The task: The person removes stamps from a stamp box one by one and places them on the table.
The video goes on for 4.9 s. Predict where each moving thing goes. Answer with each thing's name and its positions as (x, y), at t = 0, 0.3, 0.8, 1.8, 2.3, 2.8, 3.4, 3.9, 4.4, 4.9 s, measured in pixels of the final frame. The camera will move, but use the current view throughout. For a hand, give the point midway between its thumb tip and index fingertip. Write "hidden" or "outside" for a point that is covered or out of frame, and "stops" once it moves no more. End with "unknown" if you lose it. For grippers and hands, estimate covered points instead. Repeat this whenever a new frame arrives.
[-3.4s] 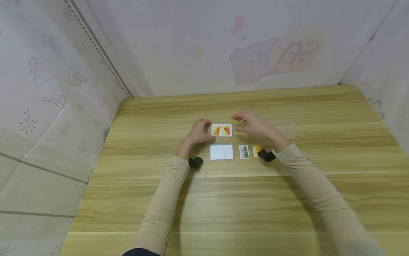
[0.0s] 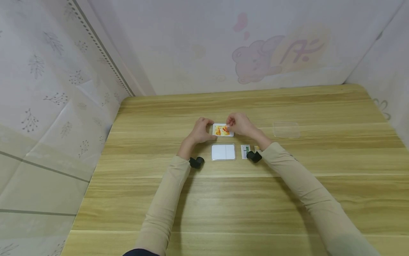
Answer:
yellow and red stamp: (226, 130) (226, 131) (225, 131) (227, 129) (229, 129) (233, 129) (239, 127) (245, 126) (251, 125) (257, 125)
right hand: (223, 127) (221, 128) (221, 128) (224, 125) (226, 125) (230, 124) (237, 122) (243, 121) (249, 121) (255, 120)

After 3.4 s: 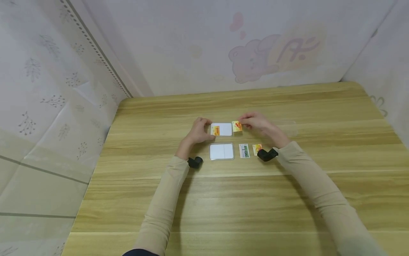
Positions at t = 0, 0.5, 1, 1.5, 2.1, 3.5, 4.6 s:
yellow and red stamp: (237, 126) (242, 126) (249, 125) (255, 124) (257, 127) stops
right hand: (235, 121) (240, 121) (247, 120) (253, 119) (255, 121) (255, 124) (248, 120)

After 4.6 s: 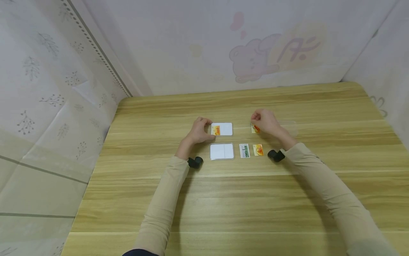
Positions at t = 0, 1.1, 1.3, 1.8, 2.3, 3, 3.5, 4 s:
right hand: (248, 121) (234, 121) (231, 121) (225, 122) (219, 123) (213, 126) stops

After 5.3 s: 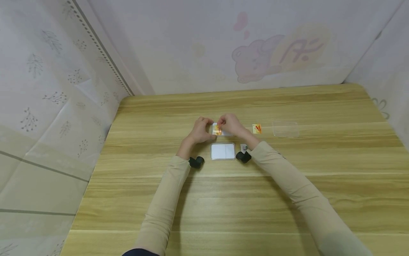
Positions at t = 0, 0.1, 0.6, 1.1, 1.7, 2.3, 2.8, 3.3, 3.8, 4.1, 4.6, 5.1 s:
yellow and orange stamp: (217, 129) (218, 130) (220, 127) (224, 127) (230, 125) (236, 125) (240, 126) (240, 127) stops
right hand: (214, 127) (215, 125) (218, 123) (221, 122) (227, 121) (233, 121) (237, 121) (238, 123) (237, 125) (239, 125) (239, 125) (241, 122)

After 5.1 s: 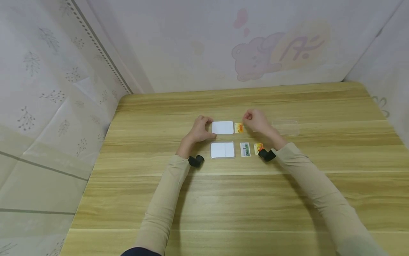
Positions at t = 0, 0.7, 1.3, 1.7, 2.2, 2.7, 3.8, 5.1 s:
left hand: (209, 129) (209, 129) (212, 126) (223, 122) (238, 120) (259, 120) (275, 125) (275, 125)
right hand: (240, 120) (251, 118) (265, 119) (272, 119) (284, 120) (291, 121) (289, 126) (289, 127)

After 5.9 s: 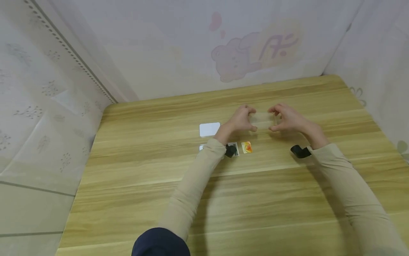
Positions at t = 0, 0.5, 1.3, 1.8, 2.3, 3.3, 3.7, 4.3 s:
clear plastic box lid: (263, 121) (257, 119) (247, 119) (241, 119) (233, 119) (220, 121) (215, 122) (210, 127)
left hand: (252, 120) (246, 119) (237, 119) (230, 119) (223, 119) (210, 122) (205, 124) (200, 127)
right hand: (266, 121) (259, 120) (250, 119) (244, 119) (236, 119) (223, 121) (218, 123) (212, 126)

